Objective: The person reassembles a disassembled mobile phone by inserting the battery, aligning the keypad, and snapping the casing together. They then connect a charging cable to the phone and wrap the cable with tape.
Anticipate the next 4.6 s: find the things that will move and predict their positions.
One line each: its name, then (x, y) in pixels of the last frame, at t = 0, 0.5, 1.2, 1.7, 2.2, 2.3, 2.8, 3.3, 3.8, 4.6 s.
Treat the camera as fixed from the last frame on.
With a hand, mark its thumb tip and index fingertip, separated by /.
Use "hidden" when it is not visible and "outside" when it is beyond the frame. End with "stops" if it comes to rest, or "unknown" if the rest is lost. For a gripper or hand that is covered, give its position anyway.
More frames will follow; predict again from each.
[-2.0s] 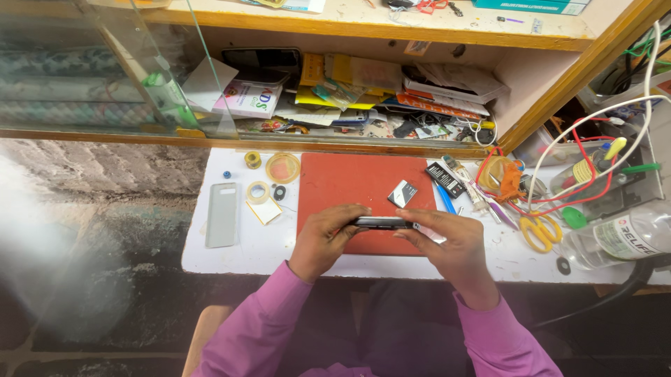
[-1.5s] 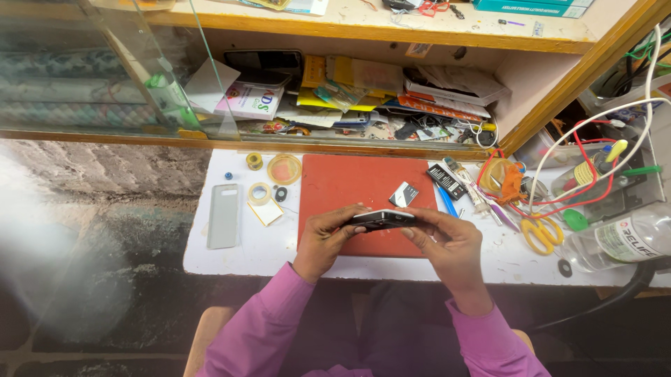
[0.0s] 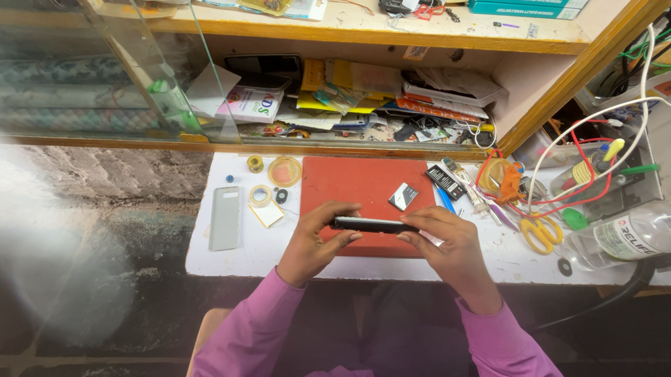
left hand: (356, 238)/(355, 212) (359, 233)/(358, 219) (349, 230)/(350, 217) (372, 236)/(375, 215) (365, 225)/(372, 208) (367, 225)/(374, 206) (355, 225)/(360, 209) (345, 220)/(348, 209) (364, 238)/(363, 220) (359, 232)/(358, 218)
right hand: (402, 236)/(404, 216) (382, 241)/(383, 222) (391, 240)/(393, 218) (394, 237)/(395, 217) (393, 230)/(395, 208) (393, 231)/(396, 209) (382, 234)/(386, 210) (391, 232)/(395, 215) (387, 238)/(389, 223) (401, 242)/(405, 224)

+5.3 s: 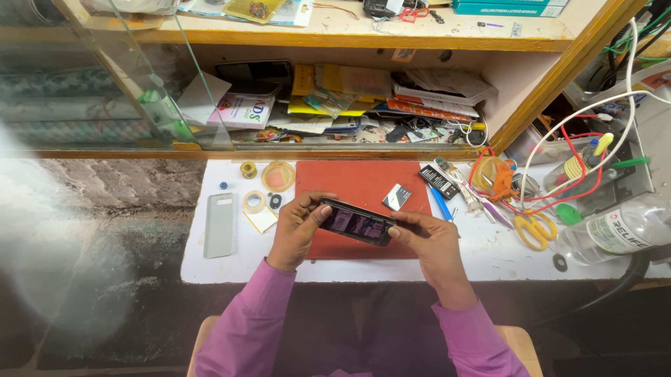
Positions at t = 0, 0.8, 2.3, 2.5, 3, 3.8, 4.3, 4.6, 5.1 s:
silver and black keypad phone: (355, 222) (363, 218) (330, 213) (334, 214) (334, 216) (341, 209) (344, 210) (343, 210) (344, 216)
black phone battery: (439, 181) (439, 181) (431, 177) (424, 172) (423, 190) (344, 227) (346, 229) (346, 228) (342, 232)
left hand: (328, 208)/(335, 198) (329, 219)/(334, 203) (306, 188)/(347, 186) (311, 187)/(350, 188) (312, 188)/(351, 189) (320, 190)/(357, 194) stops
right hand: (394, 232)/(395, 215) (396, 226)/(402, 214) (432, 189)/(438, 178) (433, 184)/(436, 176) (430, 197)/(425, 170) (350, 229)/(348, 200) (351, 234)/(346, 204) (352, 231)/(347, 203) (347, 237)/(340, 214)

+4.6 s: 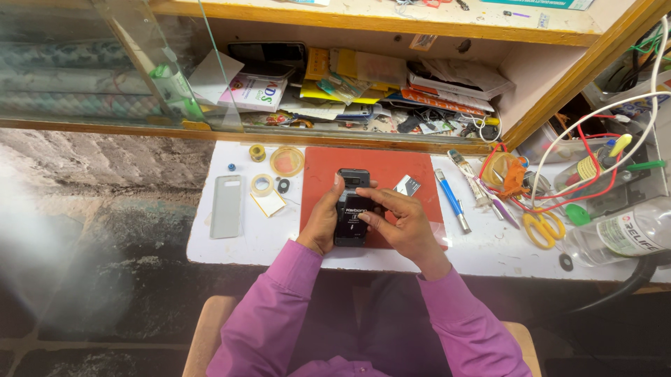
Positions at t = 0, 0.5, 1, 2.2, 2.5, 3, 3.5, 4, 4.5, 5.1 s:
silver and black keypad phone: (352, 199) (354, 205) (356, 194) (368, 196) stops
left hand: (333, 174)/(372, 183) (332, 176)/(370, 184) (348, 187)/(359, 176) (371, 193)/(363, 181) (372, 193)/(365, 182) (372, 194)/(365, 183) (371, 195)/(368, 180) (366, 196)/(369, 179) stops
right hand: (361, 220)/(358, 191) (355, 226)/(350, 202) (350, 230)/(365, 191) (381, 215)/(377, 196) (381, 216)/(379, 197) (382, 216)/(379, 198) (382, 216)/(379, 197) (383, 213)/(380, 197) (383, 213)/(380, 197) (393, 203)/(395, 193)

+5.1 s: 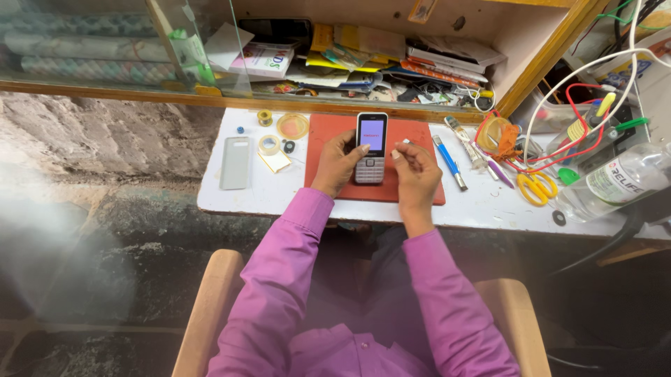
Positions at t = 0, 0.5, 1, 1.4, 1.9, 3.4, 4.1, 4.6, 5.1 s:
silver and black keypad phone: (370, 149) (371, 150) (371, 151) (370, 151) (371, 136) (363, 143) (335, 144) (333, 142) (339, 143)
gray phone back cover: (237, 162) (237, 162) (232, 183) (234, 182) (324, 133) (388, 153) (351, 143) stops
left hand: (368, 147)/(370, 134) (368, 148)/(371, 137) (367, 149)/(369, 137) (367, 149)/(370, 136) (364, 148)/(359, 142) (360, 142)/(357, 121) (338, 127)/(352, 135) (348, 131)/(351, 121) (347, 128)/(355, 119)
right hand: (395, 151)/(396, 142) (209, 243)/(199, 199) (227, 226)/(225, 222) (229, 223)/(230, 220) (354, 163)/(358, 153) (386, 170)/(398, 156) (354, 174)/(362, 156) (345, 181)/(351, 157) (349, 179)/(355, 150)

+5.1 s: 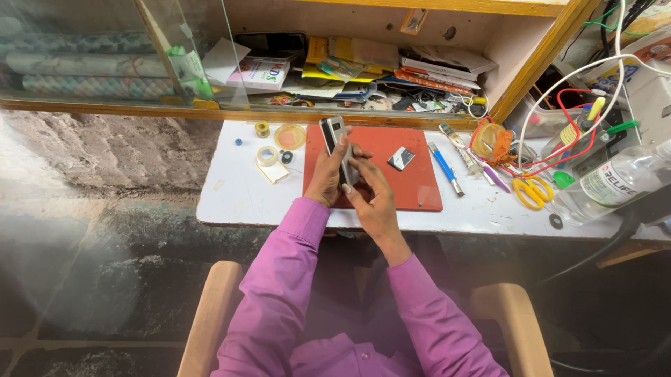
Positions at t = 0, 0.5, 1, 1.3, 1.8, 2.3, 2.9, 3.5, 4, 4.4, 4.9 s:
silver and black keypad phone: (334, 152) (335, 152) (349, 153) (352, 156) (359, 156) (368, 156) (372, 158) (371, 158) (373, 148) (360, 160) (384, 138)
left hand: (342, 137)/(349, 128) (350, 144)/(351, 132) (333, 138)/(343, 135) (340, 139)/(339, 138) (354, 148)/(350, 142) (371, 165)/(366, 141) (363, 163)/(364, 146) (348, 150)/(345, 137) (348, 145)/(350, 134) (341, 141)/(336, 124) (374, 173)/(369, 140)
right hand: (345, 187)/(350, 158) (343, 192)/(350, 161) (358, 179)/(361, 160) (366, 177)/(359, 159) (372, 158)/(368, 149) (381, 160)/(382, 148) (383, 164)/(387, 148) (400, 165)/(403, 149) (397, 166)/(404, 142) (372, 179)/(366, 162) (390, 159)/(386, 150)

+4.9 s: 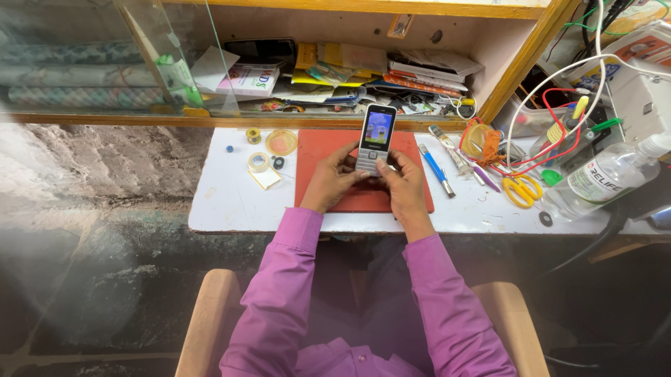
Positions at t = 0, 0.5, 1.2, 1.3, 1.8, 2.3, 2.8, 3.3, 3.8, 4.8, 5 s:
silver and black keypad phone: (375, 140) (373, 143) (373, 143) (373, 143) (367, 141) (364, 141) (362, 144) (360, 140) (348, 136) (344, 135) (343, 135)
white charging cable: (550, 79) (550, 79) (550, 79) (550, 79) (550, 79) (556, 74) (528, 81) (542, 83) (437, 163) (436, 167) (426, 178)
left hand: (366, 175)/(360, 142) (367, 177)/(358, 144) (368, 178)/(359, 145) (367, 178)/(358, 146) (362, 175)/(351, 134) (365, 174)/(364, 152) (363, 175)/(361, 154) (362, 171)/(358, 148) (355, 165)/(348, 147) (349, 156)/(345, 146) (345, 153)/(343, 147)
right hand: (381, 160)/(377, 152) (383, 161)/(379, 151) (381, 164)/(378, 150) (380, 165)/(378, 152) (444, 134)/(437, 132) (633, 38)/(642, 38) (621, 41)/(633, 43) (505, 100)/(515, 65) (362, 213)/(355, 194) (379, 172)/(380, 158) (371, 170)/(375, 163)

